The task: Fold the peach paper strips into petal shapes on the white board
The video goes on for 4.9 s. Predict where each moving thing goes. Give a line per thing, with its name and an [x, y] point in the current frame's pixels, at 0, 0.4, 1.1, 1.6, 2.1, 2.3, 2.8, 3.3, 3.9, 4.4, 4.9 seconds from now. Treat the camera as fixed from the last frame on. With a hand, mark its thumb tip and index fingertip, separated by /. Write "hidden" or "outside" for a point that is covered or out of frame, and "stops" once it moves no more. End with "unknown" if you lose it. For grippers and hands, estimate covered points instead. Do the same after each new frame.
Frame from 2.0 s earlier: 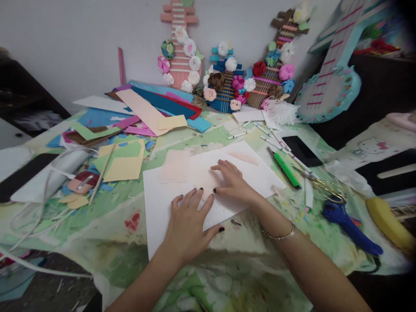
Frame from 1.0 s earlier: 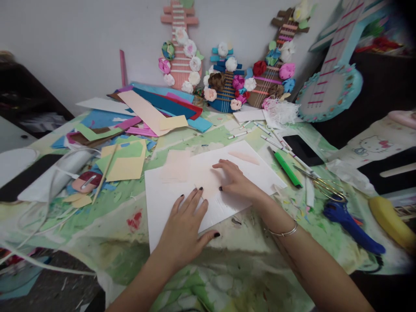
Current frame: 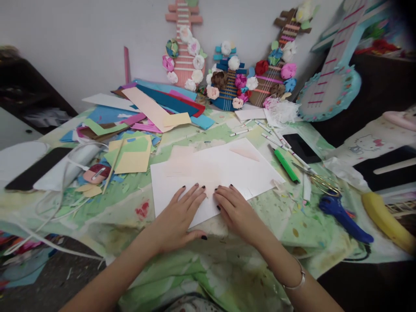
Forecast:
left hand: [207, 232]/[209, 195] [202, 235]/[209, 196] [202, 186]/[204, 184] [203, 187]/[202, 188] [203, 186]/[201, 189] [203, 186]/[201, 188] [204, 193]/[203, 187] [195, 188]/[201, 185] [196, 187]/[200, 181] [202, 202]/[207, 190] [205, 203]/[210, 194]
right hand: [222, 206]/[212, 197] [219, 211]/[207, 199] [219, 211]/[206, 200] [219, 212]/[206, 201] [218, 212]/[206, 201] [217, 212]/[206, 202] [217, 212]/[206, 201] [217, 212]/[206, 202] [218, 213]/[206, 203] [227, 197]/[223, 193] [218, 202]/[210, 196]

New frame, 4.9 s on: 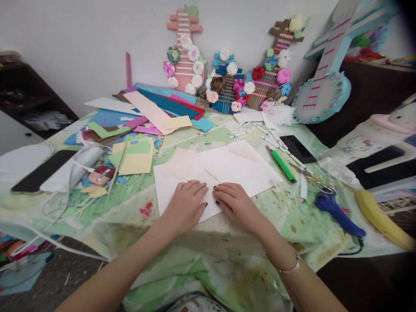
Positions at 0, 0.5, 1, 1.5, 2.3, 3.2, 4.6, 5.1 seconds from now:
peach paper piece: [210, 180] [210, 181] [211, 185] stops
left hand: [208, 202]/[212, 194] [205, 187]/[206, 192] [199, 194]/[205, 197] [204, 190]/[210, 193] [207, 189]/[214, 189] [206, 189]/[210, 193] [216, 221]/[216, 198] [218, 224]/[216, 200]
right hand: [220, 201]/[212, 195] [221, 196]/[212, 186] [223, 195]/[217, 195] [224, 195]/[216, 200] [220, 192]/[215, 191] [219, 192]/[214, 193] [218, 191]/[214, 192] [222, 193]/[218, 187]

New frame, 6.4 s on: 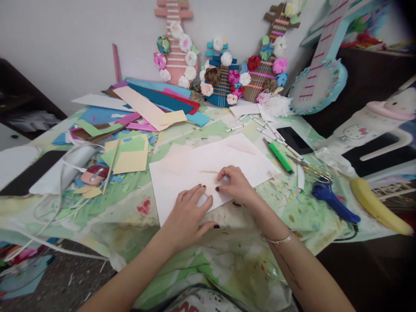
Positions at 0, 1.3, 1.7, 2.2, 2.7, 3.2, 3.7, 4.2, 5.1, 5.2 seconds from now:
left hand: [214, 221]/[213, 200] [205, 185]/[206, 188] [204, 185]/[205, 188] [205, 185]/[205, 187] [206, 190]/[206, 184] [198, 184]/[201, 178] [205, 190]/[204, 176] [194, 184]/[200, 175] [209, 215]/[210, 196] [209, 215]/[211, 196]
right hand: [220, 187]/[219, 181] [222, 206]/[208, 198] [220, 206]/[208, 199] [218, 207]/[206, 196] [218, 207]/[207, 198] [218, 207]/[208, 198] [218, 207]/[208, 198] [219, 207]/[208, 198] [224, 195]/[216, 192] [222, 189]/[217, 187]

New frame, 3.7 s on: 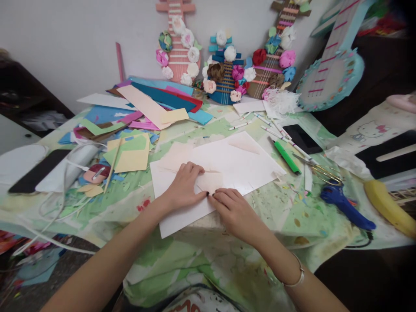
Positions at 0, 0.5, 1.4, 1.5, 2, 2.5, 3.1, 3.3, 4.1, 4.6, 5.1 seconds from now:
peach paper piece: [211, 182] [210, 183] [212, 182] [211, 182] [211, 182] [210, 181] [211, 181] [210, 181] [210, 181] [213, 181] [212, 191]
left hand: [205, 190]/[205, 177] [195, 184]/[201, 175] [208, 217]/[211, 197] [209, 217]/[212, 197] [211, 219]/[214, 197] [212, 221]/[213, 196] [212, 222]/[214, 197] [213, 223]/[214, 197] [214, 224]/[217, 196] [214, 225]/[216, 198] [205, 218]/[209, 202]
right hand: [218, 209]/[208, 199] [219, 208]/[208, 199] [225, 196]/[216, 193] [223, 190]/[218, 188] [220, 187]/[219, 189] [220, 187]/[219, 190] [219, 187]/[219, 190] [219, 187]/[219, 190] [220, 187]/[220, 189] [229, 185]/[228, 185] [224, 206]/[219, 191]

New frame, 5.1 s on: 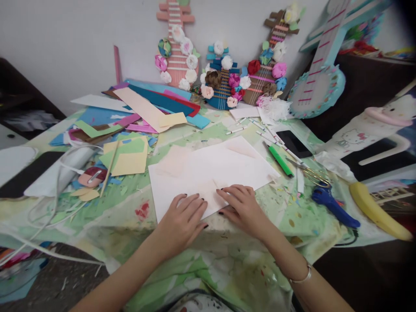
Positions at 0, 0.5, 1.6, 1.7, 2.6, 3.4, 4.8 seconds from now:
left hand: [205, 220]/[208, 204] [208, 216]/[208, 212] [197, 204]/[200, 207] [198, 204]/[200, 207] [200, 203]/[201, 205] [206, 216]/[210, 204] [207, 229]/[213, 206]
right hand: [223, 207]/[218, 193] [227, 205]/[222, 206] [224, 197]/[224, 200] [224, 197]/[225, 200] [223, 195]/[226, 198] [224, 206]/[215, 200] [228, 213]/[218, 204]

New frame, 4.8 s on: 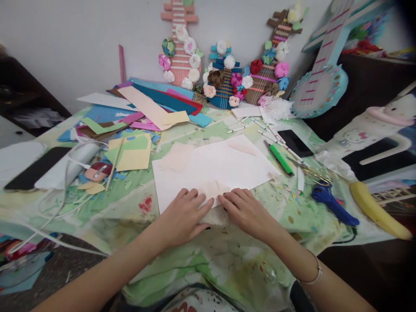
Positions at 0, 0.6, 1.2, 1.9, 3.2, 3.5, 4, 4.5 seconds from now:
left hand: [208, 223]/[214, 202] [202, 221]/[207, 206] [203, 216]/[202, 198] [224, 216]/[222, 202] [202, 206]/[207, 205] [200, 203]/[203, 206] [200, 200]/[202, 205] [201, 199]/[203, 203]
right hand: [229, 209]/[219, 199] [231, 207]/[226, 205] [229, 211]/[223, 209] [227, 193]/[215, 186] [227, 197]/[223, 199] stops

